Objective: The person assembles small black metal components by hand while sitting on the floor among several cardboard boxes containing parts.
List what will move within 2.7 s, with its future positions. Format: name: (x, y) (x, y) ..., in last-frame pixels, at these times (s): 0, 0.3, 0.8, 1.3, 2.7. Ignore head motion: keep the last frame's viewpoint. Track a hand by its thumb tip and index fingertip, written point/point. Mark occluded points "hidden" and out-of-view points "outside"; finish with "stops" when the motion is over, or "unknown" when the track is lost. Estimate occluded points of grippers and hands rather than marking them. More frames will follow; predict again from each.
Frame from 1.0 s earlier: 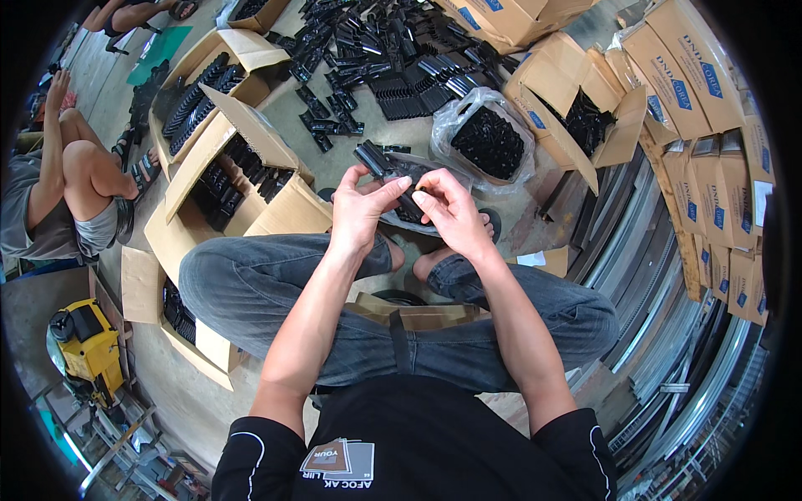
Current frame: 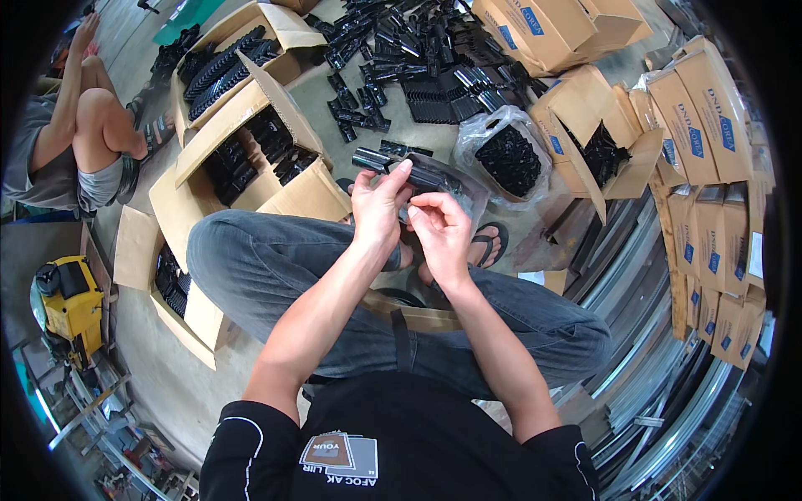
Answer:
black metal tubular bracket: (399, 169) (404, 167) (412, 169) (421, 176) (415, 194)
left hand: (405, 166)/(383, 163) (407, 166)/(391, 164) (413, 169)/(407, 161) (430, 181)/(416, 157) (420, 218)/(413, 157)
right hand: (412, 211)/(413, 202) (420, 207)/(419, 196) (429, 205)/(422, 190) (434, 205)/(428, 190) (437, 225)/(413, 214)

